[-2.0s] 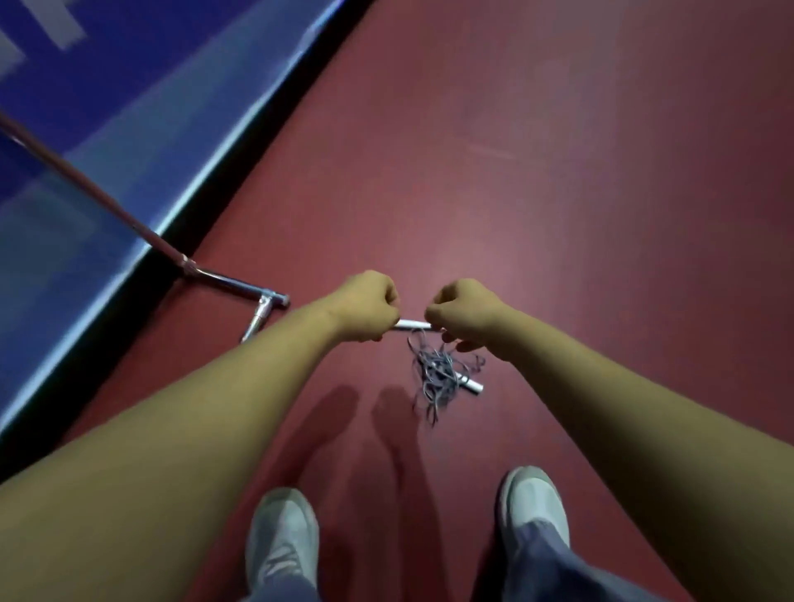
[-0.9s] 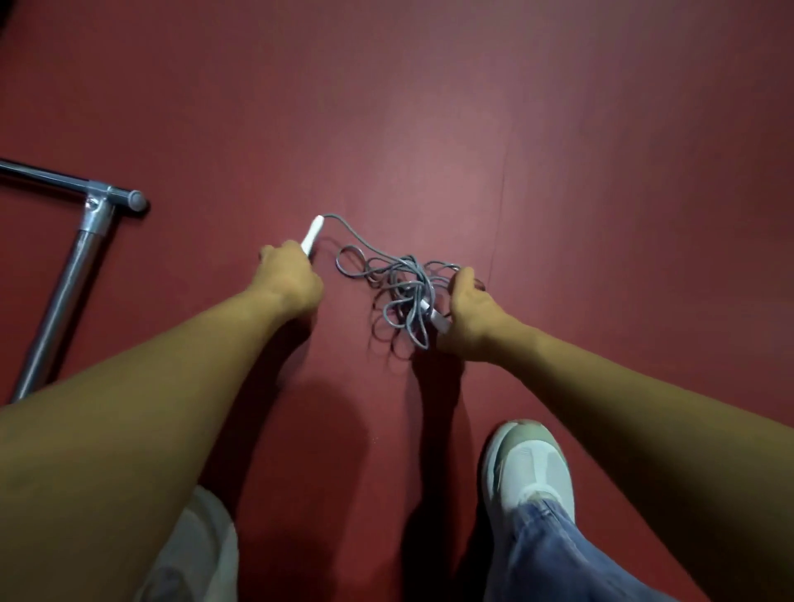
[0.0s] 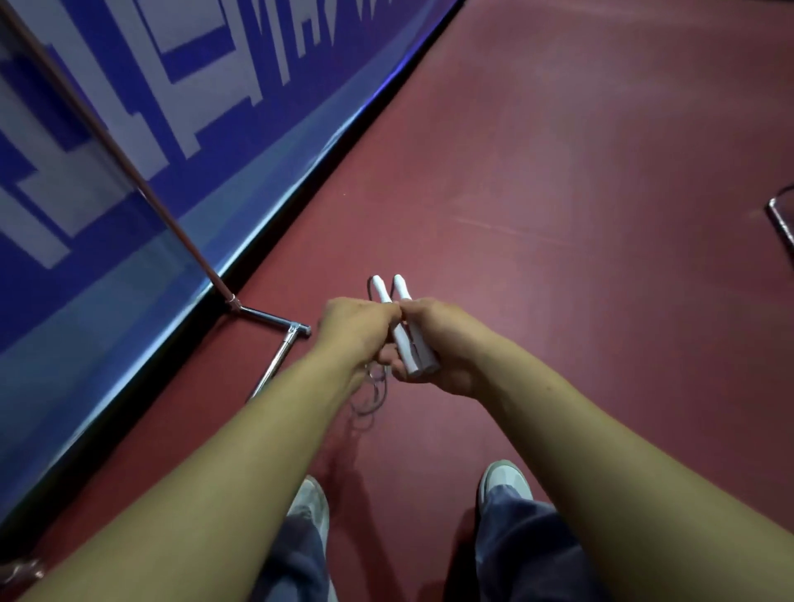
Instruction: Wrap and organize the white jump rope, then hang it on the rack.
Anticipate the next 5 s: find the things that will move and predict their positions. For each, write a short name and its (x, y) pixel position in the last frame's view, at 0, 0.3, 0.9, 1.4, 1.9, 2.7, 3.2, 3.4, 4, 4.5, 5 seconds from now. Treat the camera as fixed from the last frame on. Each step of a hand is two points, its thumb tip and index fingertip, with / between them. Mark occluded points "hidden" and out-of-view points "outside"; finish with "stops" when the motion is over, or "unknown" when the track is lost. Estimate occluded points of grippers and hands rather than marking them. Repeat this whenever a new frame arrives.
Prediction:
jump rope with white handles and gray cord: (404, 330) (397, 300) (436, 252) (444, 254) (427, 257) (455, 244) (471, 264) (463, 257) (461, 247) (535, 236) (450, 286)
left hand: (400, 316)/(400, 325) (366, 287)/(364, 267) (387, 280)/(372, 308) (372, 347)/(373, 345) (416, 263)/(419, 242) (429, 301)/(433, 323) (486, 333)/(469, 287) (484, 302)/(448, 306) (478, 295)/(444, 315) (438, 326)/(403, 347) (411, 350)/(369, 356)
right hand: (392, 310)/(373, 308) (375, 294)/(369, 296) (407, 252)/(427, 258) (419, 262)/(426, 263) (404, 273)/(406, 277) (424, 254)/(425, 244) (447, 250)/(437, 258) (439, 240)/(434, 245) (428, 238)/(426, 241) (507, 239)/(509, 244) (441, 298)/(445, 303)

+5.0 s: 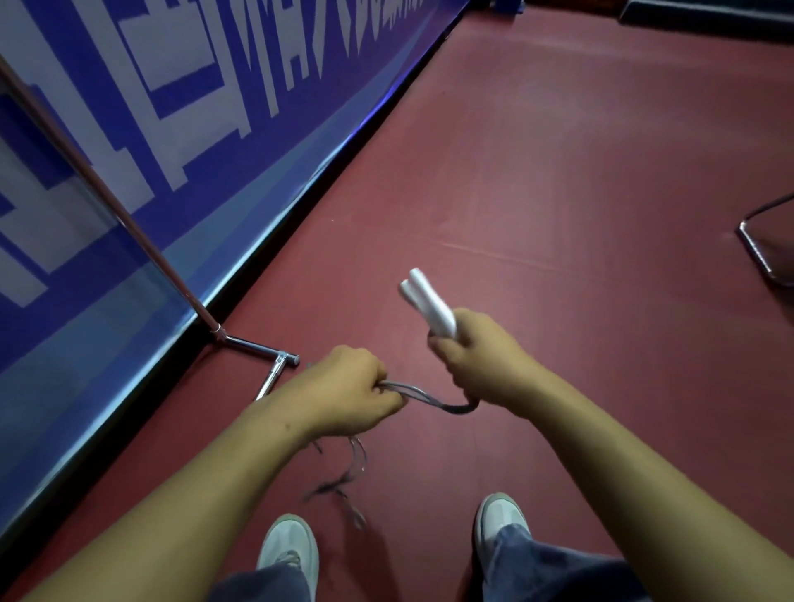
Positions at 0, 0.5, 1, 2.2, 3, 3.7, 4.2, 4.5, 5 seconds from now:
jump rope with white handles and gray cord: (442, 325) (400, 384) (391, 442) (430, 399) (469, 298) (447, 319) (484, 293) (485, 344) (419, 410)
left hand: (403, 392)/(361, 400) (393, 350)/(371, 360) (382, 333)/(366, 341) (429, 389)/(412, 391) (436, 366)/(432, 405) (374, 423)/(391, 401) (448, 347)/(440, 369) (424, 357)/(403, 368) (414, 353)/(406, 364)
right hand: (433, 337)/(437, 342) (401, 331)/(401, 405) (363, 490)/(351, 497) (429, 423)/(432, 401) (450, 315)/(467, 303) (435, 332)/(468, 332) (466, 309)/(489, 305) (469, 364)/(503, 351) (422, 440)/(441, 409)

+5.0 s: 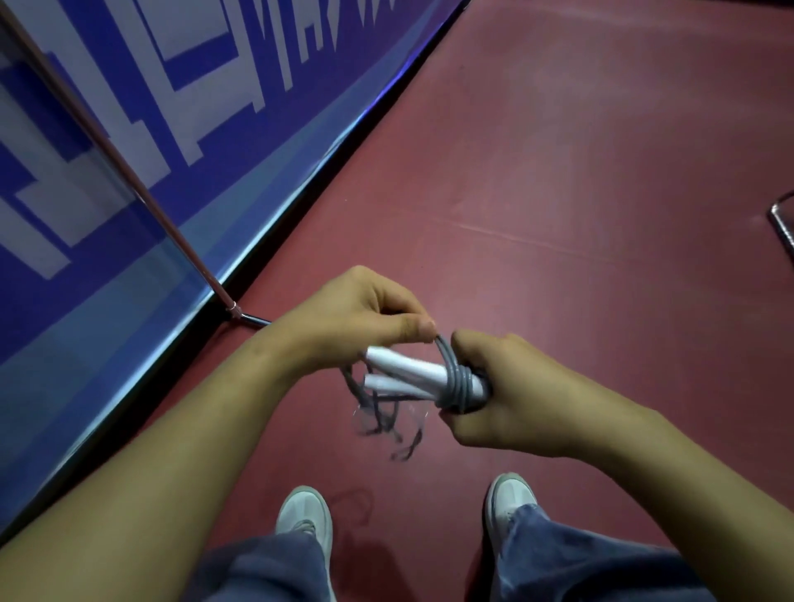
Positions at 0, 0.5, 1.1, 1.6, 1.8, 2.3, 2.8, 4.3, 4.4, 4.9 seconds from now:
jump rope with white handles and gray cord: (440, 384) (525, 265) (537, 269) (507, 287) (492, 287) (538, 254) (523, 268) (471, 378) (459, 403) (486, 292)
left hand: (435, 327)/(427, 338) (448, 354)/(428, 405) (424, 373)/(384, 402) (386, 347)/(400, 313) (443, 370)/(461, 293) (431, 380)/(407, 414) (458, 310)/(455, 352) (451, 354)/(434, 343) (449, 361)/(436, 352) (444, 314)/(445, 346)
right hand: (443, 414)/(463, 383) (506, 297)/(533, 288) (534, 293)/(558, 285) (501, 313)/(515, 301) (483, 315)/(495, 295) (508, 285)/(529, 269) (503, 298)/(515, 283) (496, 397)/(467, 385) (491, 418)/(460, 408) (462, 335)/(464, 309)

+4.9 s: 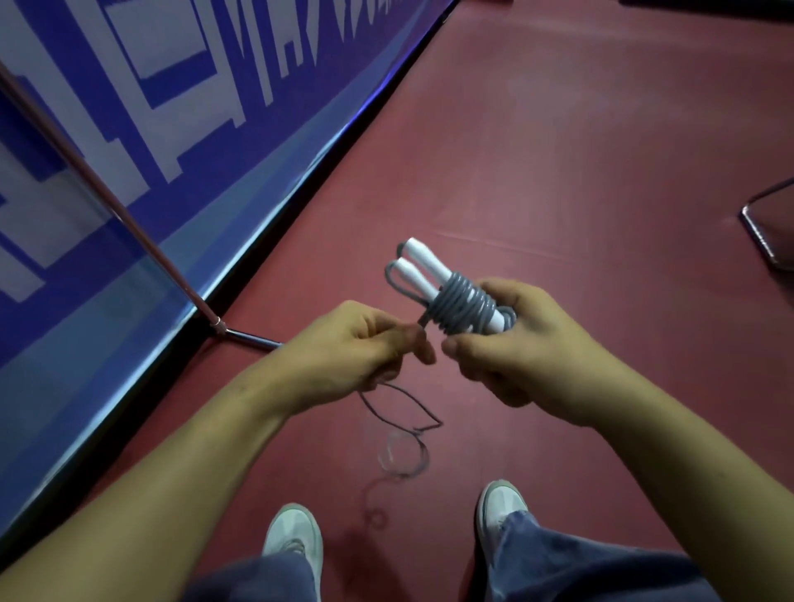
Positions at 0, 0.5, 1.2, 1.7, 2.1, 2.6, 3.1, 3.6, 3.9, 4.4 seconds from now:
jump rope with white handles and gray cord: (460, 305) (466, 342) (442, 372) (478, 309) (447, 371) (444, 332) (496, 283) (436, 431) (411, 413) (471, 311)
left hand: (422, 328)/(423, 360) (426, 348)/(396, 357) (418, 358)/(413, 370) (411, 343)/(398, 364) (424, 354)/(413, 346) (432, 337)/(417, 361) (460, 365)/(419, 391) (434, 403)/(429, 393) (402, 384)/(406, 390) (395, 398)/(404, 413)
right hand: (437, 349)/(438, 323) (479, 370)/(446, 343) (439, 412)/(427, 379) (477, 348)/(455, 294) (472, 396)/(414, 367) (432, 392)/(430, 380) (490, 320)/(508, 307) (477, 437)/(429, 418) (434, 449)/(427, 426) (463, 350)/(476, 334)

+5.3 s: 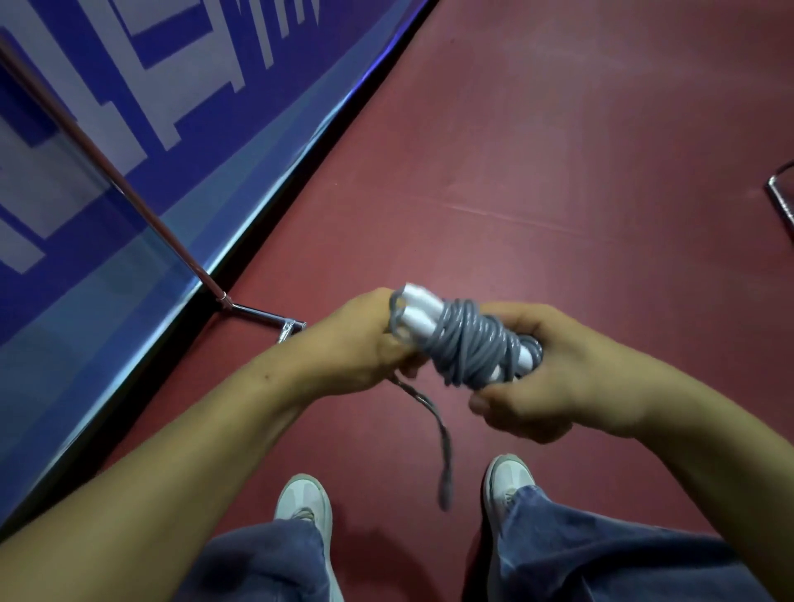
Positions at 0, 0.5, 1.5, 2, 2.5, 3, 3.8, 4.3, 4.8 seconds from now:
jump rope with white handles and gray cord: (469, 343) (511, 285) (486, 272) (450, 308) (453, 318) (467, 298) (472, 318) (466, 302) (469, 298)
left hand: (435, 336)/(413, 355) (425, 318)/(401, 346) (419, 296)/(434, 308) (444, 328)/(374, 344) (460, 279)/(374, 331) (466, 257)/(403, 315) (447, 285)/(433, 319) (422, 280)/(434, 258) (409, 244)/(421, 218)
right hand: (464, 407)/(446, 369) (515, 325)/(497, 268) (471, 322)/(465, 249) (428, 339)/(444, 284) (433, 337)/(421, 312) (431, 326)/(454, 304) (453, 361)/(436, 251) (441, 333)/(451, 264) (442, 327)/(453, 256)

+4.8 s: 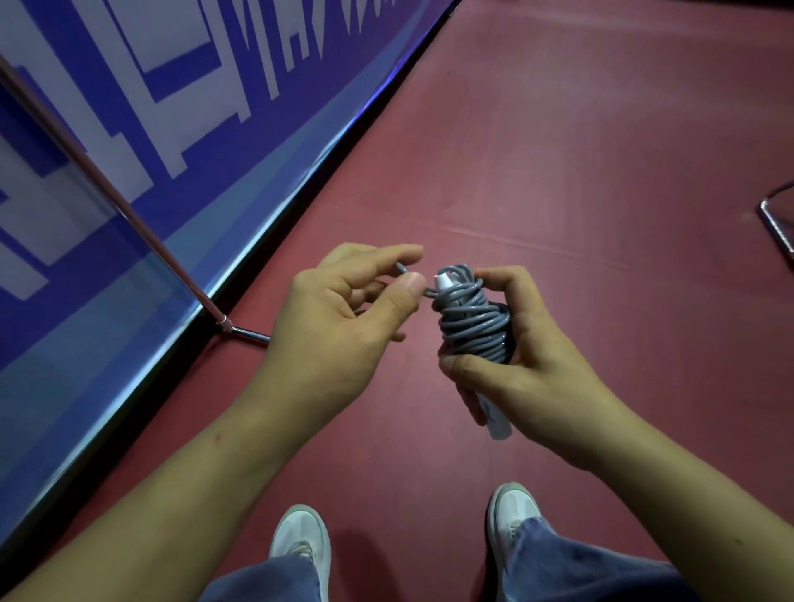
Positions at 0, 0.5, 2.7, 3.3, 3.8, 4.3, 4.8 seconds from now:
jump rope with white handles and gray cord: (474, 333) (496, 357) (529, 400) (478, 357) (486, 332) (470, 326) (476, 323)
left hand: (414, 280)/(425, 253) (423, 268)/(434, 229) (443, 348)/(463, 324) (453, 304)/(438, 297) (462, 308)/(449, 301) (460, 289)/(447, 271) (454, 295)/(462, 278)
right hand: (446, 361)/(457, 290) (462, 322)/(457, 304) (521, 367)/(426, 393) (437, 315)/(425, 312) (435, 336)/(449, 298) (431, 350)/(459, 311) (439, 347)/(459, 298)

